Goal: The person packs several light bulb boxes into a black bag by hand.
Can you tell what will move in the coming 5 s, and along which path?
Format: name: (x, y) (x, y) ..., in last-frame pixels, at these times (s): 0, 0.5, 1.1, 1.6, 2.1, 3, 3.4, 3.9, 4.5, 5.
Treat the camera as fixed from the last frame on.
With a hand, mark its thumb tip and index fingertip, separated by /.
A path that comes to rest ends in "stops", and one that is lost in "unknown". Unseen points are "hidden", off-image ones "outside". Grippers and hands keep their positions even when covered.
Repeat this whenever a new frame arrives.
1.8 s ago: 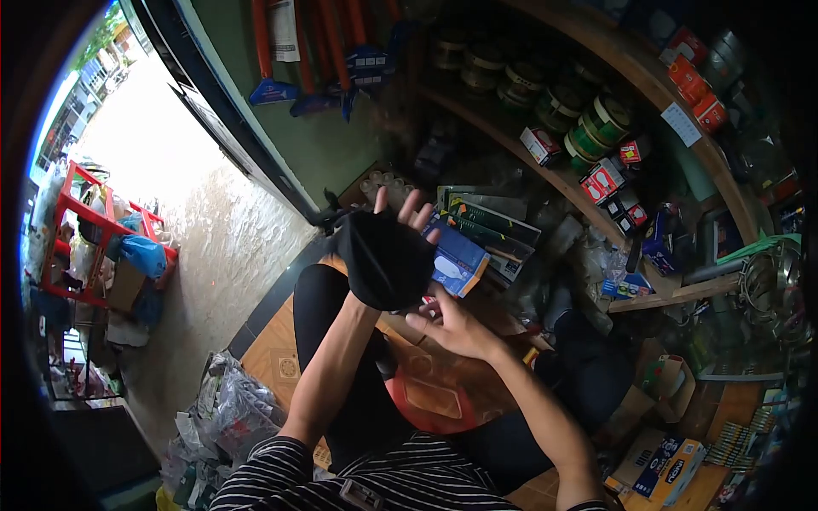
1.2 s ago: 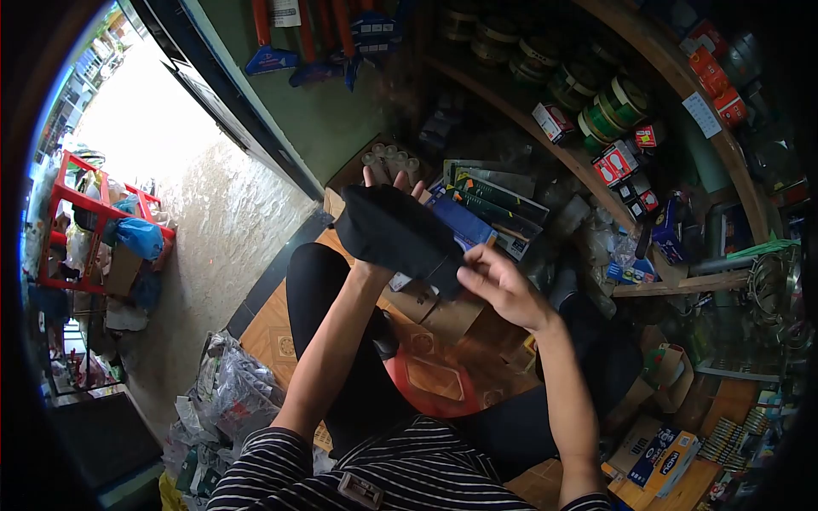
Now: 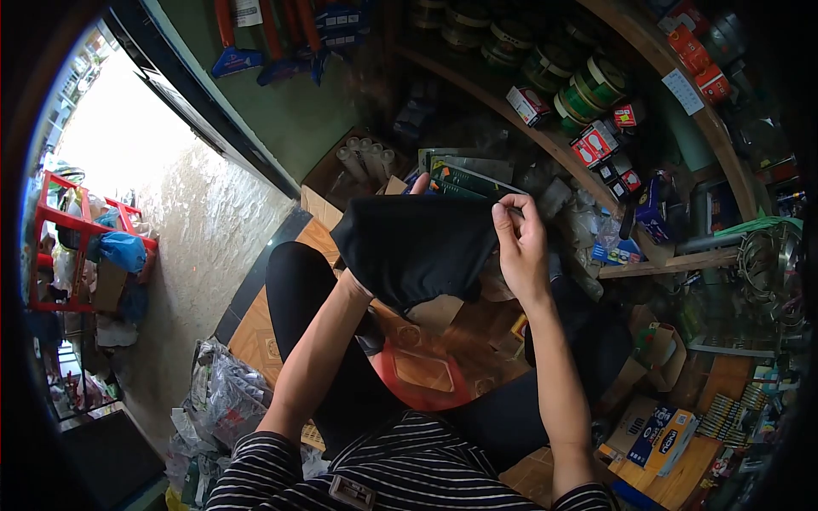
black cloth bag: (412, 247) (404, 240) (404, 237) (393, 236) (400, 232) (375, 227) (360, 216) (382, 279) (397, 284) (413, 279)
blue 30W LED bulb box: hidden hidden hidden hidden hidden hidden hidden (474, 264) (495, 282) (499, 306)
left hand: (426, 225)/(425, 175) (393, 201)/(417, 171) (380, 194)/(413, 169) (388, 199)/(411, 170) (400, 195)/(415, 166) (381, 201)/(369, 163) (393, 184)/(375, 141) (388, 215)/(437, 211) (442, 253)/(429, 245) (458, 295)/(472, 270)
right hand: (497, 205)/(496, 208) (461, 234)/(451, 240) (457, 229)/(455, 251) (439, 240)/(442, 250) (457, 239)/(463, 238) unknown

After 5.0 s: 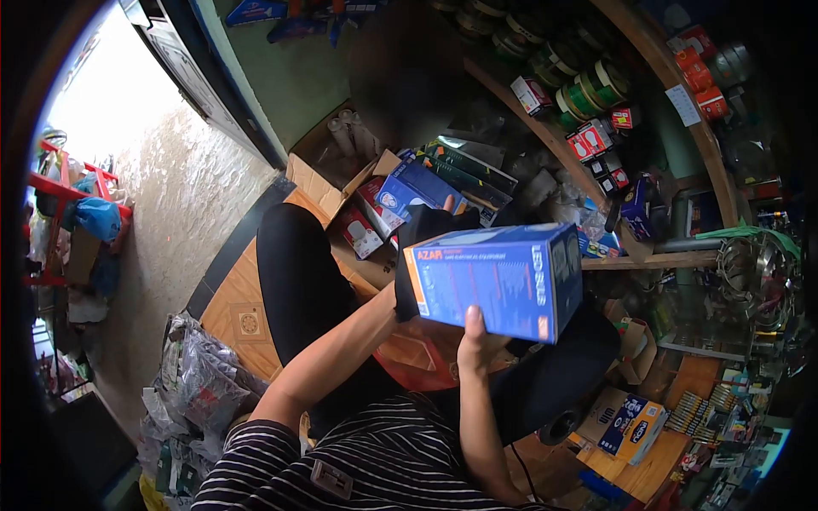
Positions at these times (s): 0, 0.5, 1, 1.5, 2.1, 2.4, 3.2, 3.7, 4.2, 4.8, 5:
black cloth bag: (415, 249) (412, 259) (416, 238) (438, 257) (430, 248) (435, 254) (440, 237) (438, 229) (434, 239) (441, 245) (437, 240)
blue 30W LED bulb box: (498, 281) (504, 287) (484, 296) (552, 290) (538, 300) (512, 279) (523, 282) (524, 290) (531, 277) (553, 258) (559, 261)
left hand: (460, 267)/(475, 244) (473, 284)/(475, 248) (465, 281)/(462, 228) (468, 259)/(489, 218) (466, 248)/(481, 220) (475, 250)/(479, 212) (430, 193)/(459, 199) (414, 188)/(455, 183) (478, 236)/(471, 224) (489, 238)/(496, 204) (484, 226)/(486, 206)
right hand: (464, 307)/(511, 279) (466, 317)/(516, 280) (430, 331)/(469, 282) (583, 318)/(561, 277) (572, 322)/(552, 283) (532, 301)/(531, 256) (579, 307)/(551, 263) (582, 312)/(557, 264) (583, 295)/(550, 262) (598, 270)/(567, 248) (606, 274)/(578, 250)

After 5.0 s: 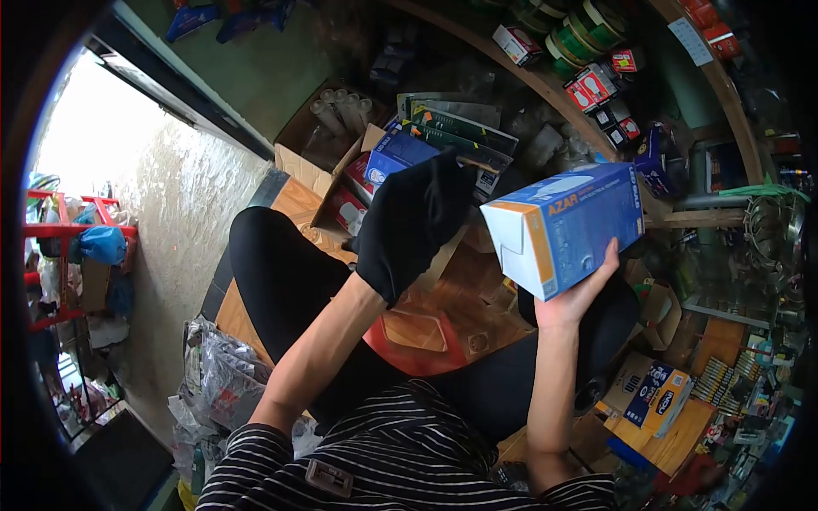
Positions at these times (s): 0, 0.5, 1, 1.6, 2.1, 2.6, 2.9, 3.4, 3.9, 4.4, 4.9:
black cloth bag: (412, 220) (396, 262) (412, 255) (408, 271) (432, 247) (425, 285) (393, 207) (449, 284) (386, 214) (400, 230) (411, 263)
blue 30W LED bulb box: (565, 227) (502, 231) (536, 214) (465, 246) (502, 243) (483, 243) (448, 259) (528, 228) (448, 270) (452, 273) (468, 270)
left hand: (465, 197)/(466, 173) (457, 238)/(457, 191) (474, 247)/(469, 210) (441, 235)/(453, 226) (463, 253)/(470, 235) (452, 243)/(472, 236) (389, 183)/(427, 187) (490, 309)/(482, 246) (405, 188)/(432, 189) (410, 190)/(446, 193) (438, 203)/(466, 205)
right hand: (620, 243)/(586, 214) (468, 280)/(496, 231) (508, 250)/(539, 217) (458, 294)/(524, 206) (505, 259)/(560, 204) (479, 258)/(531, 194) (447, 274)/(490, 207) (529, 252)/(590, 205) (451, 279)/(494, 211) (459, 284)/(494, 216) (475, 279)/(512, 209)

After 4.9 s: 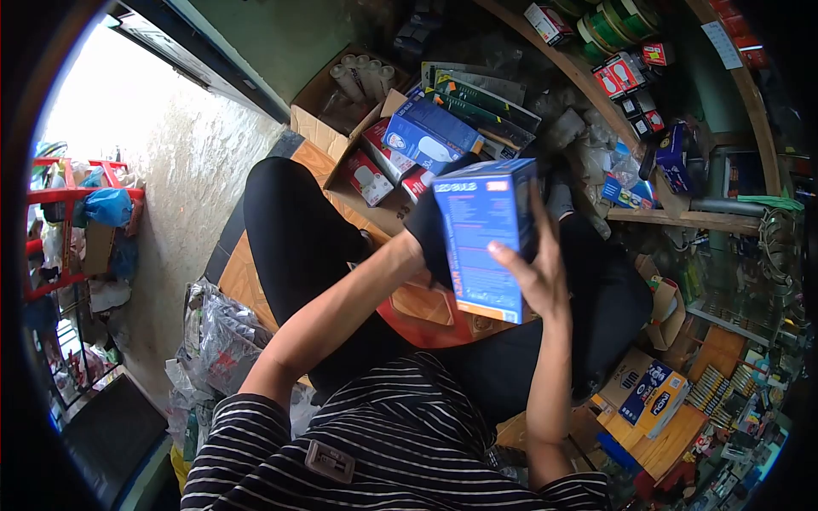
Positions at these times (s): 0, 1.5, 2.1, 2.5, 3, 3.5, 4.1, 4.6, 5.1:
black cloth bag: (428, 227) (443, 184) (430, 216) (467, 250) (457, 217) (466, 246) (447, 237) (425, 203) (399, 161)
blue 30W LED bulb box: (488, 238) (511, 200) (489, 216) (540, 201) (565, 184) (562, 185) (539, 187) (487, 231) (575, 222)
left hand: (461, 168)/(488, 173) (455, 175)/(467, 164) (441, 160)/(480, 174) (485, 210)/(514, 219) (476, 180)/(515, 202) (462, 179)/(519, 207) (463, 186)/(491, 201) (436, 168)/(469, 175) (440, 146)/(447, 121)
right hand: (496, 247)/(537, 180) (519, 202)/(566, 160) (496, 230)/(540, 165) (552, 215)/(604, 180) (543, 223)/(628, 197) (523, 237)/(619, 204) (526, 276)/(531, 212) (552, 254)/(517, 228) (597, 246)/(560, 208)

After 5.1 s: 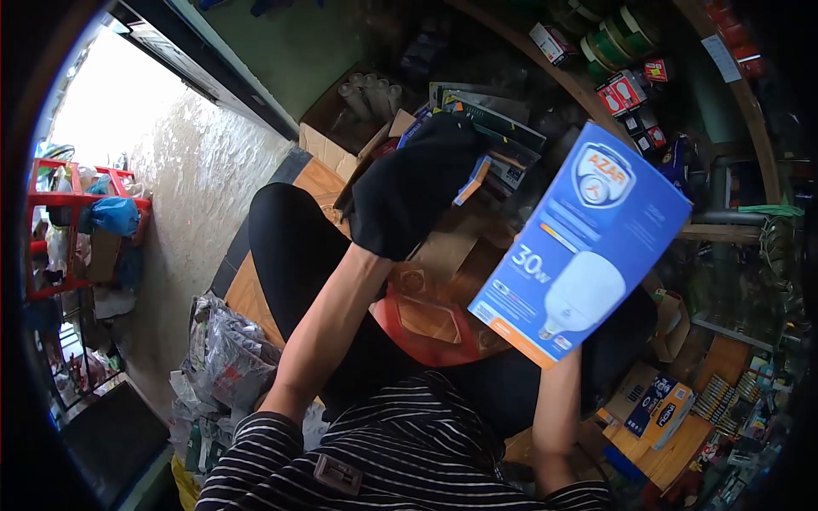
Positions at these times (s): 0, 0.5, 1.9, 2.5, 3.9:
black cloth bag: (412, 185) (450, 227) (414, 217) (475, 275) (407, 211)
blue 30W LED bulb box: (582, 243) (574, 211) (476, 241) (557, 219) (470, 216)
left hand: (451, 170)/(458, 145) (509, 233)/(504, 187) (442, 165)/(473, 159) (516, 280)/(526, 221) (434, 172)/(444, 168)
right hand: (602, 265)/(566, 229) (600, 240)/(587, 215) (477, 270)/(526, 205) (572, 226)/(592, 216) (472, 267)/(516, 210)

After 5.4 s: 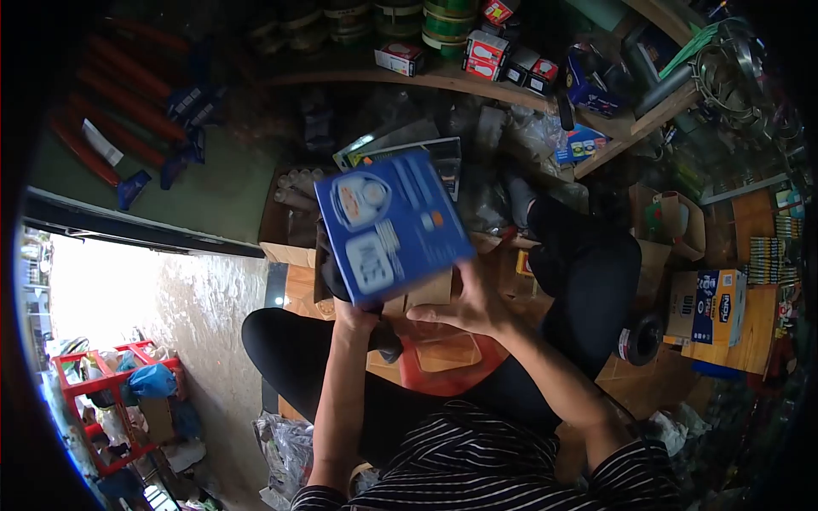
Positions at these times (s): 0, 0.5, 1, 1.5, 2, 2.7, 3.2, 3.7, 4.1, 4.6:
black cloth bag: (335, 271) (360, 294) (413, 269) (435, 228) (405, 259) (388, 270) (402, 272) (444, 306) (453, 281) (454, 255)
blue 30W LED bulb box: (390, 227) (394, 252) (428, 294) (429, 303) (439, 327) hidden hidden (395, 261) (415, 283) (421, 287)
left hand: (338, 248)/(364, 227) (354, 250)/(374, 233) (394, 293)/(402, 275) (398, 338)/(371, 282) (425, 330)/(410, 277) (404, 312)/(372, 259) (414, 319)/(351, 240) (410, 309)/(353, 233) (424, 330)/(393, 247) (431, 336)/(400, 260)
right hand: (412, 323)/(437, 219) (412, 307)/(447, 218) (435, 315)/(438, 236) (436, 307)/(476, 205) (451, 319)/(466, 222) (404, 310)/(396, 258) (420, 302)/(405, 260) (464, 280)/(451, 254) (477, 259)/(465, 229) (458, 256)/(460, 237)

